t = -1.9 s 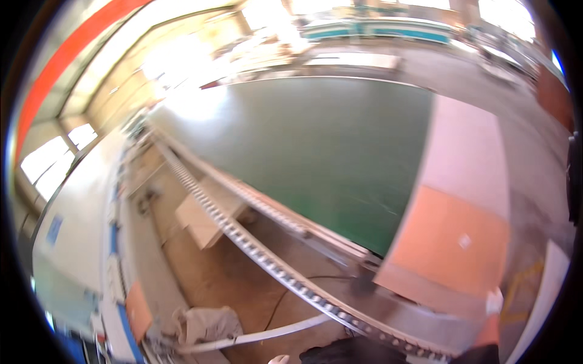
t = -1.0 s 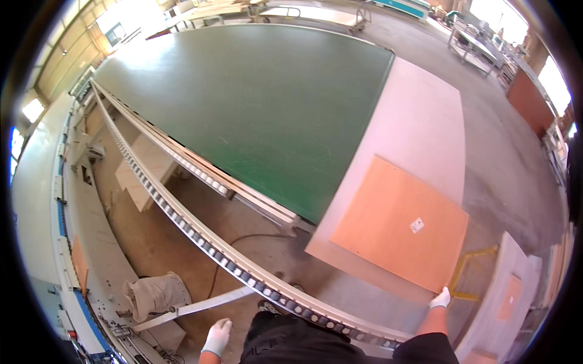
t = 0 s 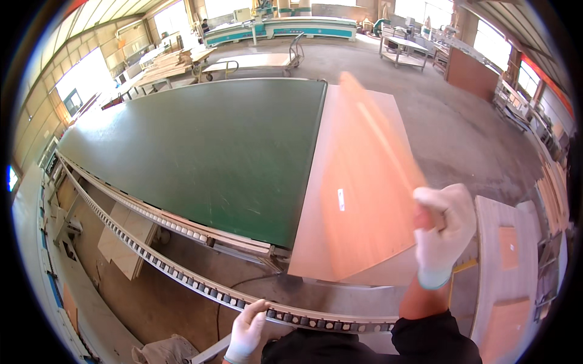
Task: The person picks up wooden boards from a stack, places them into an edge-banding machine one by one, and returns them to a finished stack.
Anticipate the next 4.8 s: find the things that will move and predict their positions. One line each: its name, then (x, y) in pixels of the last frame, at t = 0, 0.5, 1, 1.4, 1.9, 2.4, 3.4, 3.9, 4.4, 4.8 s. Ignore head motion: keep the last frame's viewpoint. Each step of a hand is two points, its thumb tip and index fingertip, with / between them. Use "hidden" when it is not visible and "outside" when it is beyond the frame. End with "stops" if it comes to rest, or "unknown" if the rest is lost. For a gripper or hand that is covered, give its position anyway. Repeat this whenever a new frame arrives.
orange-brown wooden board with a white label: (364, 191) (372, 151) (389, 181) (345, 223) (185, 293) (204, 299) (413, 197) stops
left hand: (262, 311)/(263, 299) (263, 199)/(254, 181) (318, 165)/(325, 167) (230, 251)/(249, 256) (174, 329)/(181, 318) (197, 319)/(201, 316) (405, 211)/(403, 213) stops
right hand: (418, 204)/(420, 192) (449, 178)/(459, 160) (472, 204)/(466, 192) (461, 247)/(455, 223) (227, 234)/(246, 226) (213, 261)/(223, 261) (439, 223)/(432, 226) (437, 219)/(433, 219) (439, 222)/(433, 225) (434, 223)/(428, 226)

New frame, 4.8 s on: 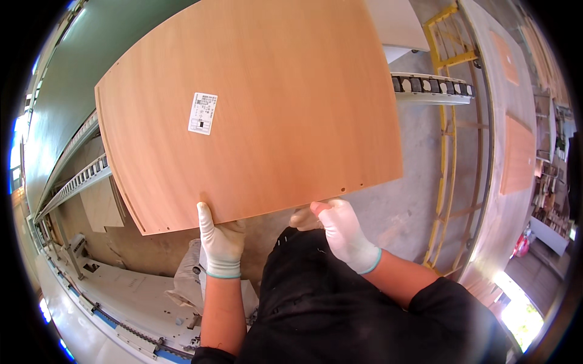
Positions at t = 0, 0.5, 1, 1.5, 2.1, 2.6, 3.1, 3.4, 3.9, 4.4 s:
orange-brown wooden board with a white label: (246, 105) (245, 105) (244, 102) (256, 92) (249, 91) (243, 70) (239, 97) (229, 121) (226, 154) (237, 160)
left hand: (196, 202)/(212, 182) (197, 203)/(210, 182) (194, 206)/(207, 186) (199, 195)/(213, 178) (191, 200)/(207, 182) (187, 190)/(205, 172) (190, 223)/(207, 203) (182, 245)/(201, 226) (183, 264)/(200, 245) (194, 274)/(209, 254)
right hand: (315, 201)/(297, 210) (318, 203)/(301, 208) (391, 193)/(389, 183) (400, 152)/(401, 149) (392, 118)/(392, 113) (401, 124)/(402, 120) (387, 69)/(382, 50) (376, 89)/(358, 70) (379, 113)/(369, 86) (379, 28)/(383, 25)

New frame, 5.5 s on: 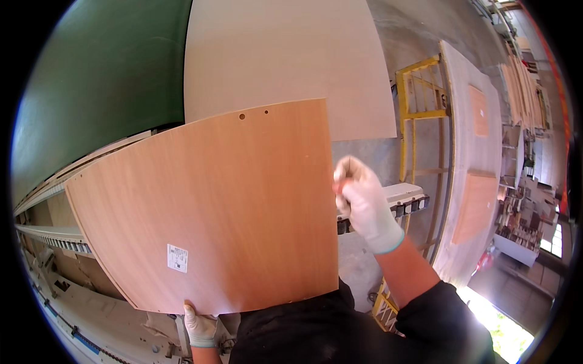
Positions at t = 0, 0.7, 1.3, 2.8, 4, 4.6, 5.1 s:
orange-brown wooden board with a white label: (217, 217) (194, 245) (188, 264) (213, 203) (271, 207) (413, 254) (430, 320)
left hand: (183, 302)/(193, 285) (166, 324)/(178, 304) (159, 334)/(171, 315) (184, 290)/(189, 272) (213, 334)/(214, 305) outside outside
right hand: (341, 182)/(342, 176) (300, 174)/(306, 97) (295, 211)/(294, 117) (327, 183)/(323, 177) (434, 204)/(434, 203) (477, 294)/(474, 290) outside

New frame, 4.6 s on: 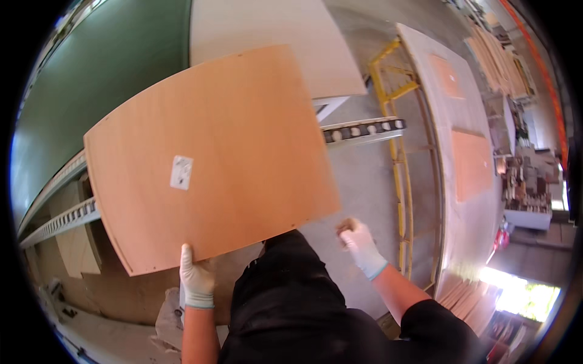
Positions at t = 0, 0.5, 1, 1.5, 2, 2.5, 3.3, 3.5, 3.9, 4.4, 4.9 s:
orange-brown wooden board with a white label: (208, 155) (193, 163) (126, 149) (299, 138) (305, 138) (317, 137) (319, 124) (320, 125) (322, 125) (311, 118) (304, 115)
left hand: (183, 242)/(192, 228) (175, 242)/(184, 228) (121, 267)/(139, 250) (245, 181)/(249, 176) (281, 189)/(283, 184) (314, 195)/(316, 195) (280, 126)/(273, 120) (278, 135)/(273, 123) (279, 126)/(275, 121) (277, 101)/(272, 99) (277, 101)/(272, 100)
right hand: (342, 229)/(338, 224) (248, 246)/(241, 265) (236, 247)/(219, 242) (345, 165)/(335, 163) (352, 140)/(343, 138) (340, 166)/(330, 166) (335, 158)/(330, 159) (342, 153)/(337, 153) (350, 151)/(347, 154) (341, 142)/(338, 143) (354, 86)/(353, 86)

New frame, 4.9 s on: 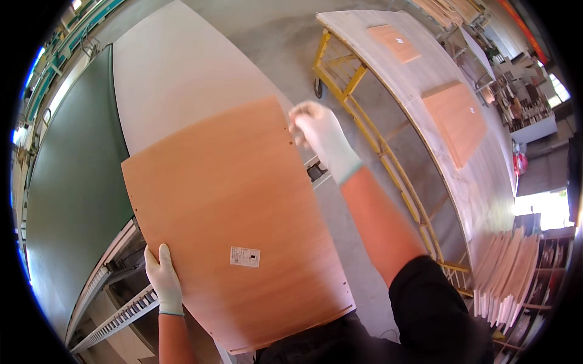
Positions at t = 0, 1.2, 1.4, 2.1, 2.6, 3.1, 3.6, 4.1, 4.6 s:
orange-brown wooden board with a white label: (232, 227) (239, 229) (247, 236) (251, 233) (243, 230) (259, 240) (260, 242) (261, 244) (301, 276)
left hand: (163, 242)/(161, 236) (160, 243)/(163, 238) (161, 243)/(163, 238) (164, 237)/(169, 235) (162, 237)/(166, 235) (161, 239)/(163, 231) (163, 238)/(164, 230) (163, 239)/(166, 230) (212, 302)/(200, 287)
right hand: (302, 116)/(298, 117) (343, 260)/(341, 257) (346, 270)/(345, 267) (325, 202)/(324, 201) (348, 269)/(347, 265) (355, 276)/(345, 263) (356, 276)/(344, 269) (358, 274)/(343, 265) (397, 288)/(386, 280)

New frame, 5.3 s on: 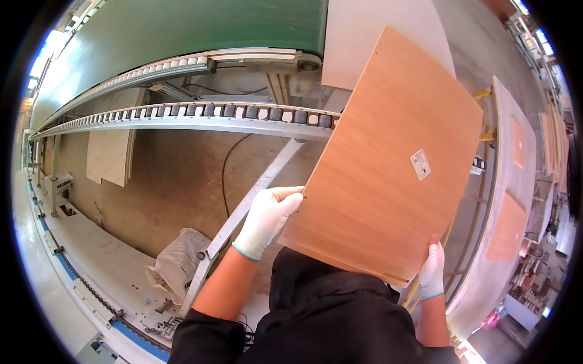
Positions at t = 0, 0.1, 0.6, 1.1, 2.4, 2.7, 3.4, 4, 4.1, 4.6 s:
orange-brown wooden board with a white label: (394, 164) (392, 164) (389, 167) (364, 145) (251, 245) (316, 343) (302, 351) (290, 352) (287, 351) (264, 353)
left hand: (299, 194)/(308, 188) (305, 183)/(312, 178) (273, 238)/(284, 219) (315, 234)/(320, 222) (252, 335)/(243, 319) outside/(253, 363) outside outside outside outside
right hand: (438, 233)/(425, 226) (436, 233)/(424, 227) (430, 232)/(419, 225) (400, 226)/(386, 220) (408, 29)/(379, 35) (393, 180)/(278, 185) (277, 317)/(275, 312) (318, 316)/(317, 312) (330, 315)/(327, 311) (294, 321)/(294, 314)

